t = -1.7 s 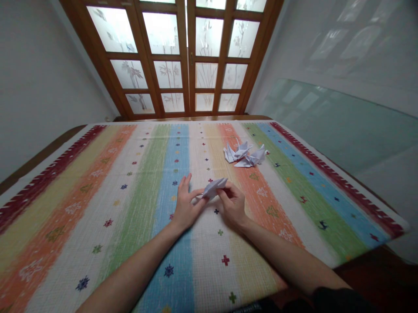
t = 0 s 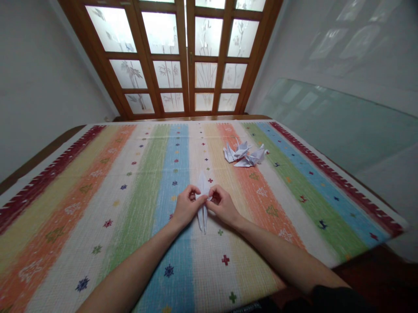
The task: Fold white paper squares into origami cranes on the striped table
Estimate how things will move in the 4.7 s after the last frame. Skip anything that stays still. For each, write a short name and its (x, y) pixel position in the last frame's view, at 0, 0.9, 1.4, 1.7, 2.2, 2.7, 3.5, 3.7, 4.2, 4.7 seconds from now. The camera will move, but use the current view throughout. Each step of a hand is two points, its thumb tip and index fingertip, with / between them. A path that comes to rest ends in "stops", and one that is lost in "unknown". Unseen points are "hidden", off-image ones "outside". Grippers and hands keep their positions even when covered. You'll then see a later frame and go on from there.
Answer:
white origami paper crane: (203, 202) (204, 197) (205, 205) (207, 214) (202, 213) (210, 217) (204, 194) (204, 191) stops
left hand: (206, 195)/(199, 195) (203, 194)/(196, 198) (201, 202)/(200, 202) (207, 212)/(212, 207) (202, 205)/(203, 206) (206, 213)/(209, 212) (199, 189)/(192, 185) (201, 191)/(193, 180) (200, 192)/(199, 192) (204, 196)/(201, 180)
right hand: (205, 201)/(210, 198) (208, 195)/(212, 196) (216, 199)/(214, 201) (214, 207)/(207, 206) (212, 208)/(201, 203) (210, 205)/(209, 205) (213, 189)/(214, 184) (212, 190)/(213, 183) (215, 189)/(213, 190) (211, 192)/(212, 182)

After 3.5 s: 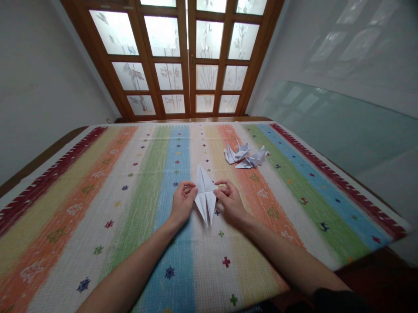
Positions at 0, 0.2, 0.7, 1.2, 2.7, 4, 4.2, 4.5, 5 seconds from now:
white origami paper crane: (205, 196) (205, 192) (207, 192) (206, 190) (210, 203) (206, 201) (207, 198) (208, 197) (206, 193)
left hand: (200, 190)/(193, 186) (202, 193)/(194, 181) (201, 193)/(200, 193) (204, 198)/(202, 181) (205, 197)/(201, 194) (198, 192)/(196, 190) (198, 193)/(199, 190) (201, 198)/(204, 189) (196, 189)/(199, 193)
right hand: (214, 190)/(215, 185) (213, 191)/(214, 185) (215, 190)/(214, 191) (212, 193)/(213, 183) (210, 197)/(213, 198) (211, 199)/(214, 195) (213, 191)/(218, 189) (215, 188)/(217, 186) (215, 192)/(214, 181)

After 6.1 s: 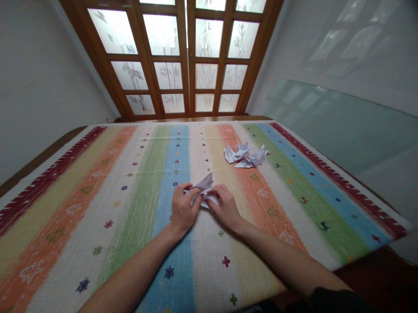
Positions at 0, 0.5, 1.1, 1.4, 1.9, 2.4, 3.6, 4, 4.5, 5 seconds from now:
white origami paper crane: (204, 190) (206, 193) (203, 189) (203, 185) (205, 195) (200, 172) (196, 188) (196, 189) (197, 187) (157, 168)
left hand: (199, 196)/(201, 191) (200, 193)/(201, 195) (185, 183)/(185, 186) (182, 183)/(181, 188) (187, 199)/(193, 198) (180, 183)/(175, 185) (193, 181)/(183, 167) (196, 194)/(194, 175) (206, 216)/(205, 202) (147, 188)/(150, 190)
right hand: (208, 198)/(208, 195) (208, 197)/(211, 190) (219, 188)/(220, 193) (230, 185)/(231, 190) (229, 190)/(216, 187) (223, 182)/(218, 184) (199, 198)/(201, 177) (216, 232)/(213, 202) (229, 187)/(227, 175) (244, 167)/(242, 160)

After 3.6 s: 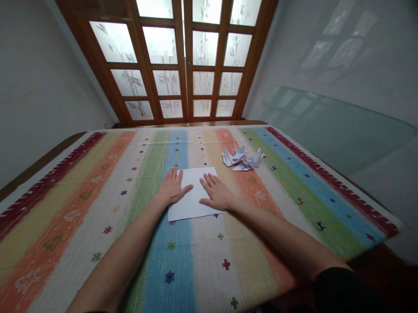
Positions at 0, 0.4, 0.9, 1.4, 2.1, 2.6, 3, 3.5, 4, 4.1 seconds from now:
white origami paper crane: (195, 192) (195, 193) (196, 190) (156, 173) (147, 176) stops
white origami paper crane: (243, 166) (243, 166) (243, 166) (242, 167) (242, 164) (206, 184) (205, 187) (210, 187) (208, 187) (209, 190)
left hand: (192, 185)/(181, 171) (194, 198)/(192, 179) (205, 219)/(204, 206) (146, 192)/(149, 194) (144, 196)/(143, 195) (207, 195)/(203, 179) (202, 186)/(195, 188) (208, 194)/(207, 190) (205, 195)/(203, 184) (206, 196)/(206, 185)
right hand: (198, 202)/(200, 180) (215, 236)/(212, 206) (227, 190)/(225, 178) (241, 170)/(240, 163) (246, 164)/(248, 163) (213, 184)/(216, 181) (205, 194)/(209, 189) (209, 192)/(214, 194) (209, 193)/(213, 191) (209, 192)/(210, 191)

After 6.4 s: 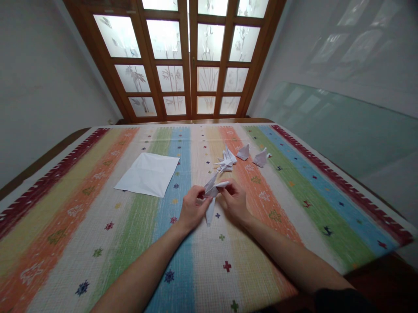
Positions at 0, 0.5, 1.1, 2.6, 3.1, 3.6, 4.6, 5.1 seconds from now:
white origami paper crane: (212, 192) (206, 205) (214, 196) (211, 187) (211, 188) (209, 192) (210, 196) (209, 199)
left hand: (211, 198)/(207, 194) (214, 203)/(203, 179) (199, 186)/(195, 188) (216, 200)/(205, 196) (209, 194)/(205, 189) (211, 199)/(208, 189) (210, 195)/(201, 196) (207, 198)/(198, 204)
right hand: (219, 187)/(218, 188) (211, 198)/(210, 200) (218, 185)/(219, 183) (213, 191)/(213, 192) (214, 191)/(218, 192) (214, 190)/(215, 183) (211, 192)/(217, 188) (210, 198)/(216, 196)

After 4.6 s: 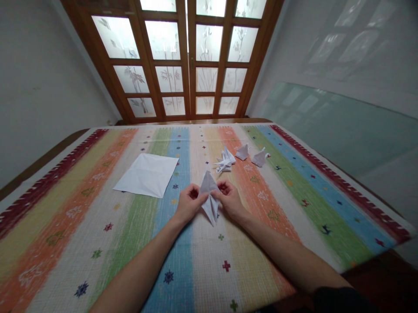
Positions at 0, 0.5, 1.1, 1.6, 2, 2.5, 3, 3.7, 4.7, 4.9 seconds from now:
left hand: (210, 195)/(201, 196) (206, 198)/(198, 204) (211, 200)/(204, 196) (210, 195)/(201, 198) (203, 188)/(199, 184) (197, 190)/(202, 192) (204, 192)/(197, 184) (211, 199)/(209, 183) (212, 198)/(205, 179) (206, 192)/(203, 179)
right hand: (210, 192)/(216, 188) (209, 198)/(215, 196) (209, 199)/(215, 201) (213, 195)/(220, 197) (211, 194)/(217, 189) (218, 186)/(213, 189) (215, 187)/(217, 184) (218, 185)/(216, 181) (211, 193)/(212, 193) (211, 190)/(212, 189)

